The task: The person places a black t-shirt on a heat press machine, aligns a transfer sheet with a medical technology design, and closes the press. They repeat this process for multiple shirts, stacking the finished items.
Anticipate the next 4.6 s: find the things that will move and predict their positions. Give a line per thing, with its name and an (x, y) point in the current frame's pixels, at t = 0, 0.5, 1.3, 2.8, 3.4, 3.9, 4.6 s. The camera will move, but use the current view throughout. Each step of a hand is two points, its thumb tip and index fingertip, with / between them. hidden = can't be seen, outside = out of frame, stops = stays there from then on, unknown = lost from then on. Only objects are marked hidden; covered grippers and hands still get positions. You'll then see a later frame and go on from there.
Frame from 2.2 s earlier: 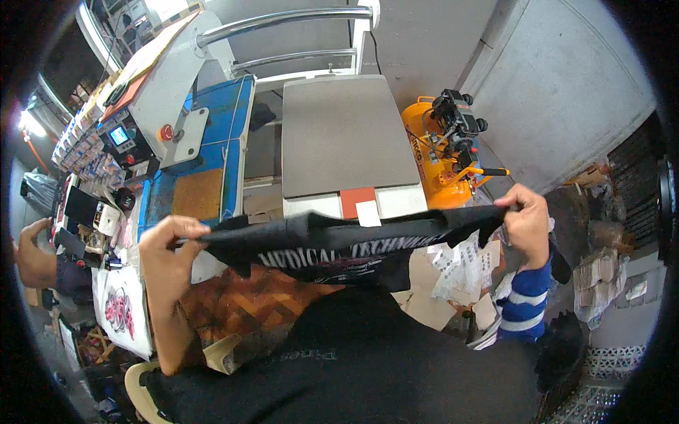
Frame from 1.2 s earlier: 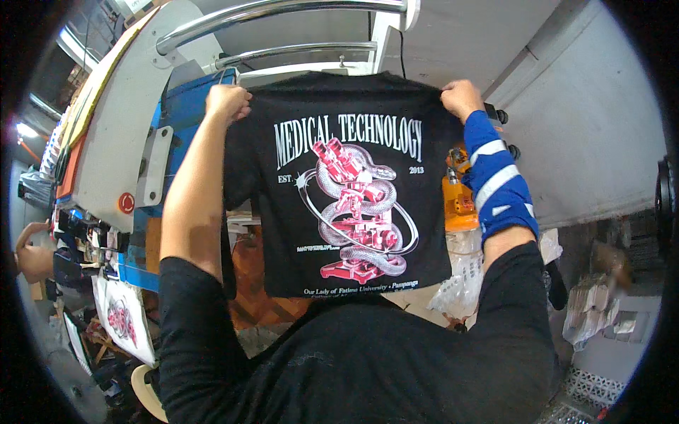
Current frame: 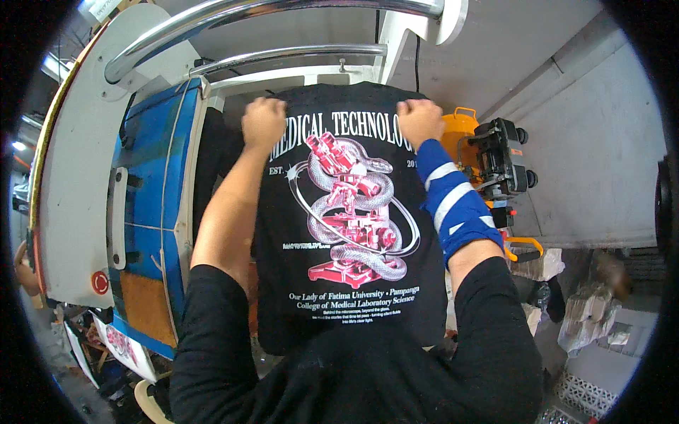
black t-shirt with large medical technology print: (348, 210) (347, 208) (353, 215) (353, 238) (354, 236) (351, 213) (340, 269)
left hand: (281, 105)/(276, 104) (259, 102)/(257, 102) (336, 145)/(319, 121) (257, 221)/(259, 222) (301, 206)/(277, 180) (305, 121)/(299, 106) (301, 306)/(270, 282)
right hand: (401, 105)/(410, 101) (433, 100)/(435, 102) (364, 137)/(383, 112) (443, 215)/(438, 218) (419, 200)/(444, 180) (376, 119)/(388, 105) (374, 326)/(388, 296)

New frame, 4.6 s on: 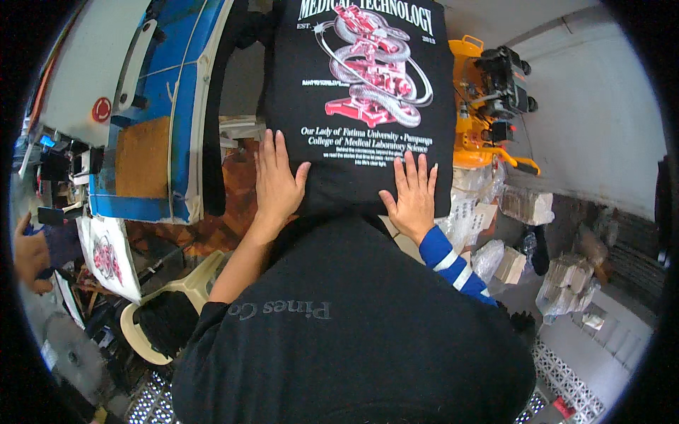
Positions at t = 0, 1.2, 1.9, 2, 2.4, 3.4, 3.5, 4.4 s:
black t-shirt with large medical technology print: (361, 95) (277, 25) stops
black t-shirt with small chest logo: (215, 127) (215, 127) (215, 127) (215, 127) (215, 127) (218, 101) (219, 101) (353, 242)
sliding heat press head with blue plate: (138, 74) (141, 64) (187, 81) (225, 83) (328, 45) (353, 39) stops
left hand: (307, 163)/(279, 132) (110, 109)/(90, 117) (214, 133)/(167, 118) (233, 180)/(218, 156) (129, 244)/(128, 238) (136, 78)/(157, 83) (134, 65)/(155, 62) (169, 152)/(167, 128)
right hand: (381, 192)/(397, 159) (364, 186)/(378, 156) (343, 190)/(349, 163) (305, 160)/(327, 116) (361, 47)/(457, 53) (509, 161)/(544, 175) (373, 103)/(414, 101) unknown

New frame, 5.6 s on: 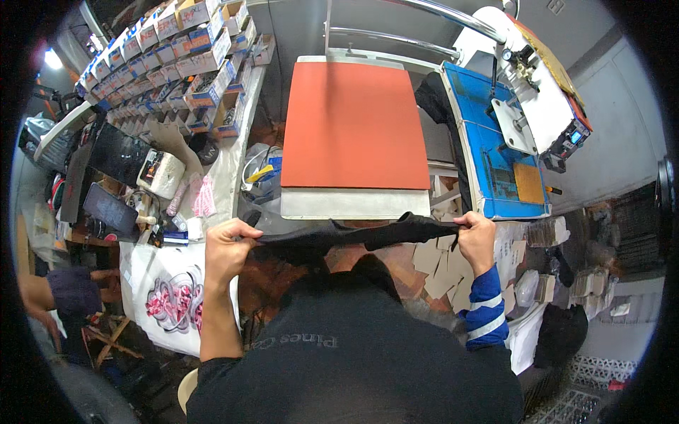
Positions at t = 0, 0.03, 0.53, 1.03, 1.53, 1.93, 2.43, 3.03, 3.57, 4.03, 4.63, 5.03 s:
black t-shirt with small chest logo: (355, 235) (353, 237) (332, 216) (345, 208) (343, 204) (341, 216) (340, 209) (357, 144) (350, 143) (349, 135) (350, 128) (350, 133)
left hand: (255, 242)/(256, 235) (251, 240)/(251, 234) (239, 220)/(241, 209) (241, 207)/(246, 196) (238, 197)/(241, 189) (242, 197)/(244, 191) (237, 195)/(241, 183) (215, 75)/(209, 77) (275, 67)/(274, 72) (296, 60)/(295, 56) (314, 95)/(306, 78) (273, 163)/(272, 162)
right hand: (465, 227)/(460, 221) (464, 226)/(459, 221) (454, 211)/(448, 205) (458, 201)/(456, 194) (457, 200)/(456, 194) (460, 208)/(458, 199) (464, 211)/(462, 205) (510, 95)/(512, 98) (420, 75)/(419, 79) (392, 69)/(397, 68) (384, 91)/(398, 80) (426, 167)/(422, 175)

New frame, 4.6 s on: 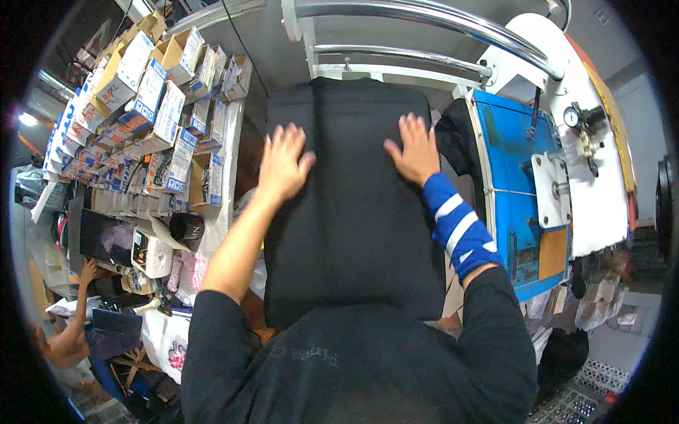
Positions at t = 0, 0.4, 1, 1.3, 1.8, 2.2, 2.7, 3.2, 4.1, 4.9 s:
black t-shirt with small chest logo: (352, 196) (353, 204) (356, 205) (352, 204) (356, 212) (356, 213) (352, 195) (352, 198) (354, 199) (357, 192)
left hand: (303, 155)/(290, 130) (265, 247)/(265, 238) (256, 268)/(264, 264) (262, 270)/(269, 267) (256, 274)/(265, 268) (273, 274)/(285, 273) (254, 161)/(281, 165) (260, 150)/(254, 147) (256, 140)/(257, 136) (261, 112)/(260, 117)
right hand: (396, 139)/(414, 118) (442, 240)/(437, 242) (453, 261)/(452, 264) (451, 262)/(446, 262) (451, 264)/(446, 262) (435, 270)/(426, 267) (440, 149)/(419, 154) (423, 151)/(427, 141) (450, 124)/(448, 120) (448, 117)/(447, 125)

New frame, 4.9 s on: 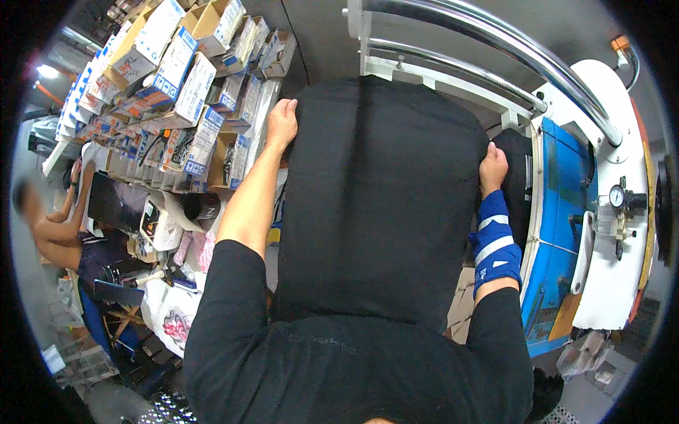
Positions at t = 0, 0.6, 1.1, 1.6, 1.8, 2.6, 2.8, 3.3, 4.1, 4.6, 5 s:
black t-shirt with small chest logo: (380, 201) (377, 203) (376, 203) (382, 206) (371, 204) (378, 211) (379, 214) (376, 221) (375, 220) (374, 213) (374, 213)
left hand: (291, 103)/(289, 107) (298, 104)/(295, 109) (305, 105)/(302, 100) (346, 103)/(344, 97) (264, 152)/(269, 154) (274, 243)/(281, 247) (275, 248)/(283, 254) (266, 279)/(272, 276) (296, 282)/(292, 272) (334, 328)/(341, 317) (238, 331)/(233, 326)
right hand: (486, 140)/(483, 147) (478, 145)/(476, 153) (470, 137)/(474, 139) (463, 129)/(469, 130) (473, 192)/(467, 201) (462, 254)/(451, 251) (460, 261)/(448, 255) (455, 297)/(449, 292) (450, 286)/(466, 277) (415, 182)/(439, 159) (429, 112)/(444, 108)

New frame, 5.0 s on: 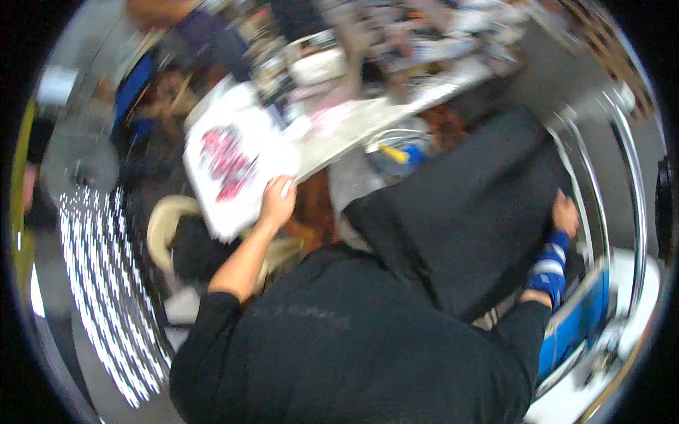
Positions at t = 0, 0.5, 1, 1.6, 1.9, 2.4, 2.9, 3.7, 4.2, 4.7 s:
black t-shirt with small chest logo: (467, 207) (467, 207) (467, 207) (467, 207) (467, 207) (467, 207) (478, 210) (489, 219) stops
transfer sheet with medical technology design: (228, 161) (237, 164) (205, 132) (486, 245) (503, 235) (507, 225) (507, 214) (503, 220) stops
left hand: (294, 188)/(294, 179) (287, 183)/(271, 171) (188, 163)/(193, 157) (429, 248)/(448, 229) (477, 203)/(490, 188) (547, 176)/(551, 173) (511, 101)/(510, 100) (439, 188)/(456, 169) (426, 201)/(446, 184) (427, 203)/(447, 184)
right hand: (560, 193)/(566, 201) (508, 211)/(521, 203) (425, 226)/(427, 218) (475, 271)/(479, 264) (490, 274)/(507, 276) (458, 267)/(488, 264) (464, 263)/(492, 260) (468, 279)/(492, 276) (466, 288)/(487, 284) unknown

